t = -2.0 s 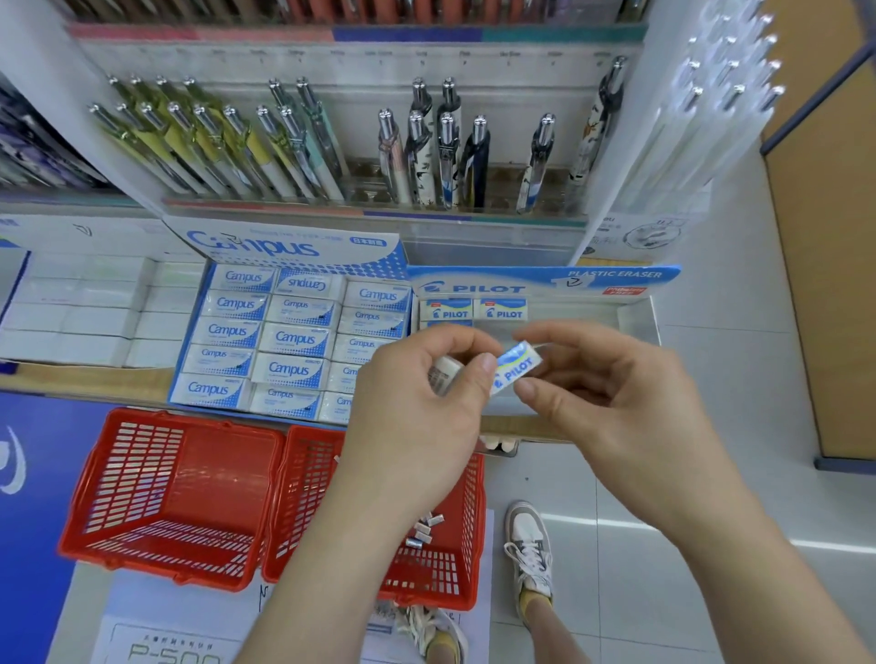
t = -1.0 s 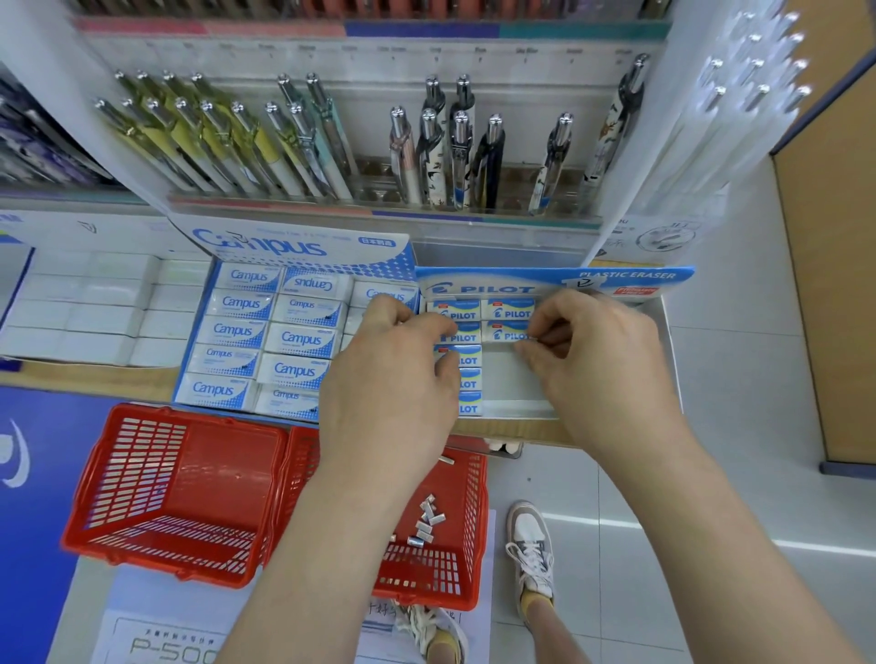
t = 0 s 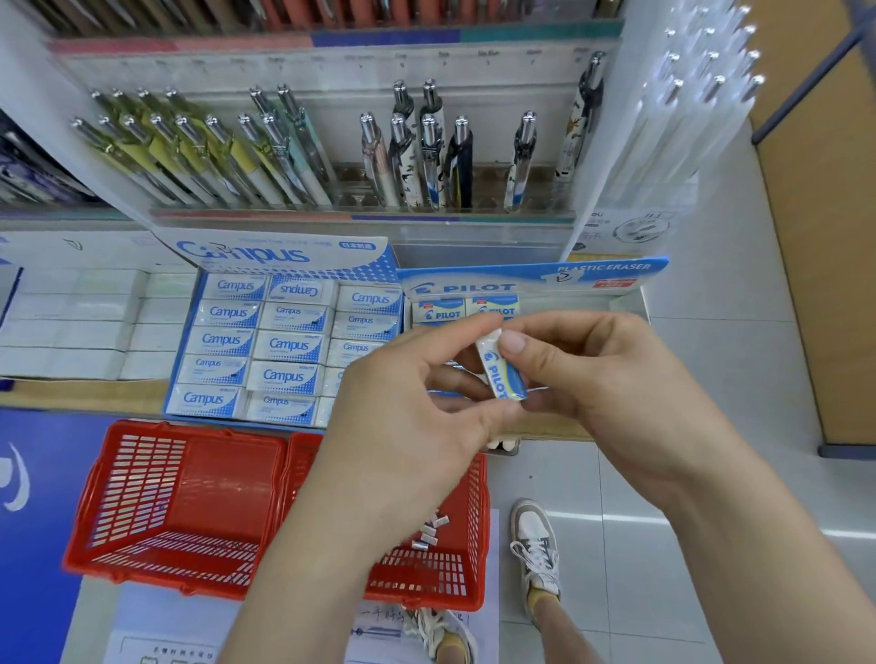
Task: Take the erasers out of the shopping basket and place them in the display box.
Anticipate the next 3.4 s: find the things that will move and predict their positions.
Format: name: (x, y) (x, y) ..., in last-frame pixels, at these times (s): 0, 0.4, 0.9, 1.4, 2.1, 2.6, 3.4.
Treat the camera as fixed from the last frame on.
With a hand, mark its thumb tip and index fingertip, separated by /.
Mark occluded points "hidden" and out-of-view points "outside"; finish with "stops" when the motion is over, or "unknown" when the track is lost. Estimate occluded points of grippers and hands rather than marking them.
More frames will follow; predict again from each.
left hand: (529, 411)/(521, 308) (505, 376)/(480, 341) (425, 362)/(420, 330) (425, 358)/(421, 331) (258, 577)/(273, 551) (370, 552)/(380, 541) (381, 501)/(386, 490)
right hand: (499, 347)/(478, 345) (515, 354)/(519, 358) (514, 363)/(509, 334) (513, 363)/(503, 336) (384, 553)/(365, 551) (415, 525)/(405, 519) (413, 478)/(397, 469)

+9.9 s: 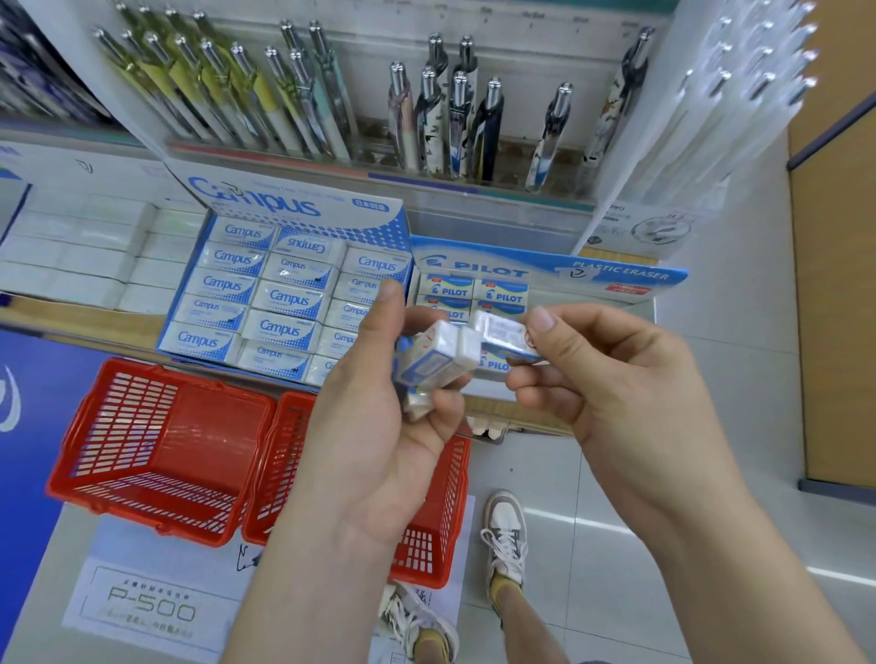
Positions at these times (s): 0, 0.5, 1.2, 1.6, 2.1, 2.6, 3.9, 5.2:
blue and white Pilot eraser: (506, 335) (512, 378) (480, 382) (494, 387) (511, 394) stops
blue and white Pilot eraser: hidden (401, 386) (427, 407) (473, 386) (552, 353) (558, 319) (553, 326) (558, 298)
handful of Pilot erasers: (435, 361) (374, 359) (390, 371) (407, 356) (436, 345) (452, 369) (481, 350) (482, 358)
left hand: (407, 284)/(446, 320) (397, 321)/(400, 331) (437, 333)/(427, 330) (487, 320)/(457, 333) (479, 326)/(473, 325) (496, 365)/(490, 355) (517, 344)/(512, 302) (541, 306)/(561, 330)
right hand: (533, 321)/(519, 328) (524, 385)/(525, 359) (499, 375)/(493, 395) (482, 374)/(477, 331) (557, 370)/(564, 338) (581, 300)/(568, 306) (546, 341)/(543, 309) (596, 339)/(583, 304)

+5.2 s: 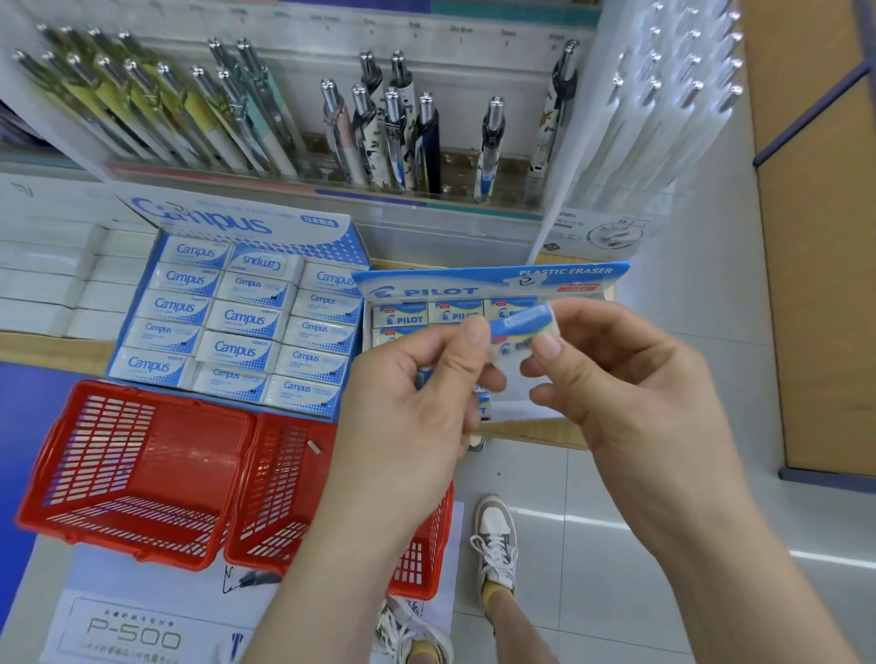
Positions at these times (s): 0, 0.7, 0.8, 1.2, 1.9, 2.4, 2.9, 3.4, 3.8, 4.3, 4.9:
blue and white Pilot eraser: hidden hidden hidden hidden (464, 344) (515, 387) (524, 363) (516, 355) stops
blue and white Pilot eraser: hidden hidden hidden hidden (422, 352) (442, 381) (439, 381) (436, 380) (433, 380) (480, 348) (530, 381)
left hand: (486, 320)/(512, 343) (459, 349)/(456, 319) (460, 349)/(457, 317) (438, 350)/(458, 317) (468, 326)/(470, 288) (529, 358)/(508, 326) (455, 358)/(440, 321) (454, 359)/(439, 322) (442, 327)/(461, 286) (500, 352)/(466, 322) (453, 368)/(448, 348)
right hand: (542, 352)/(531, 316) (535, 342)/(529, 325) (531, 336)/(535, 318) (534, 347)/(535, 331) (478, 372)/(477, 373) (501, 410)/(502, 357) (546, 382)/(541, 352) (530, 369)/(527, 347) (494, 378)/(508, 388) (489, 397)/(489, 383) (534, 398)/(543, 367)

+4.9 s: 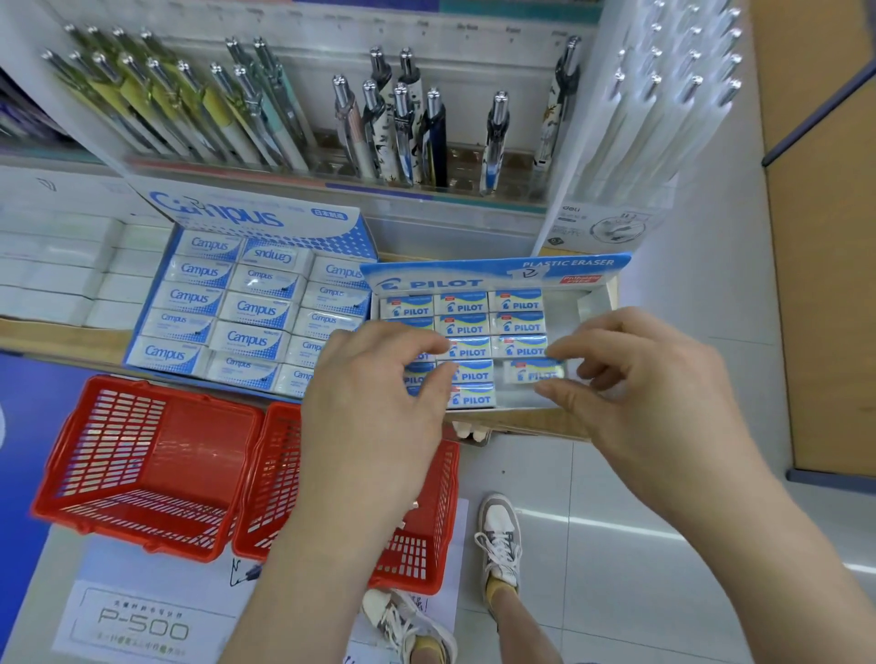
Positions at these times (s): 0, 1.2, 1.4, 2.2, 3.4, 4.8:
handful of Pilot erasers: hidden hidden (300, 570) (405, 495) (363, 451) hidden
left hand: (457, 358)/(452, 338) (348, 523)/(363, 504) (275, 589)/(288, 578) (397, 517)/(386, 493) (361, 449)/(353, 452) unknown
right hand: (537, 388)/(546, 358) (379, 521)/(394, 522) (301, 578)/(316, 572) (409, 510)/(387, 481) (355, 443)/(352, 447) unknown

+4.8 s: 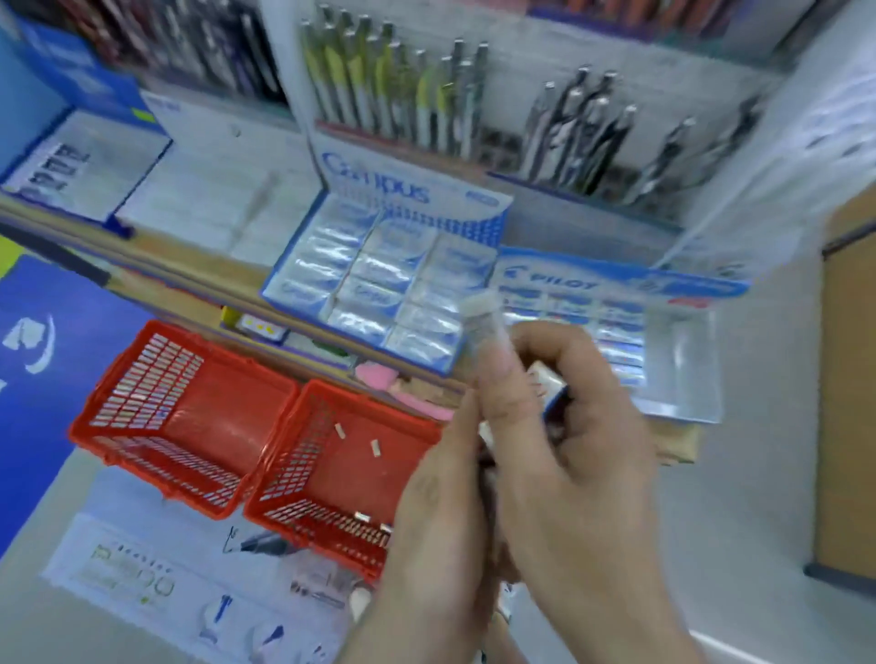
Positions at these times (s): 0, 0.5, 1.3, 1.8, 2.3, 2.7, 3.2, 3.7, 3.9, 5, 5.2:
blue and white Pilot eraser: hidden hidden (649, 324) (632, 393) (630, 390) (618, 400) (613, 400) (630, 405) (637, 408) stops
blue and white Pilot eraser: hidden hidden hidden hidden hidden hidden hidden (654, 352) (666, 360) (680, 336) (680, 333)
handful of Pilot erasers: hidden hidden (557, 337) (541, 346) (537, 341) (558, 341) (548, 330) (602, 375) (601, 357) (627, 343) (629, 347)

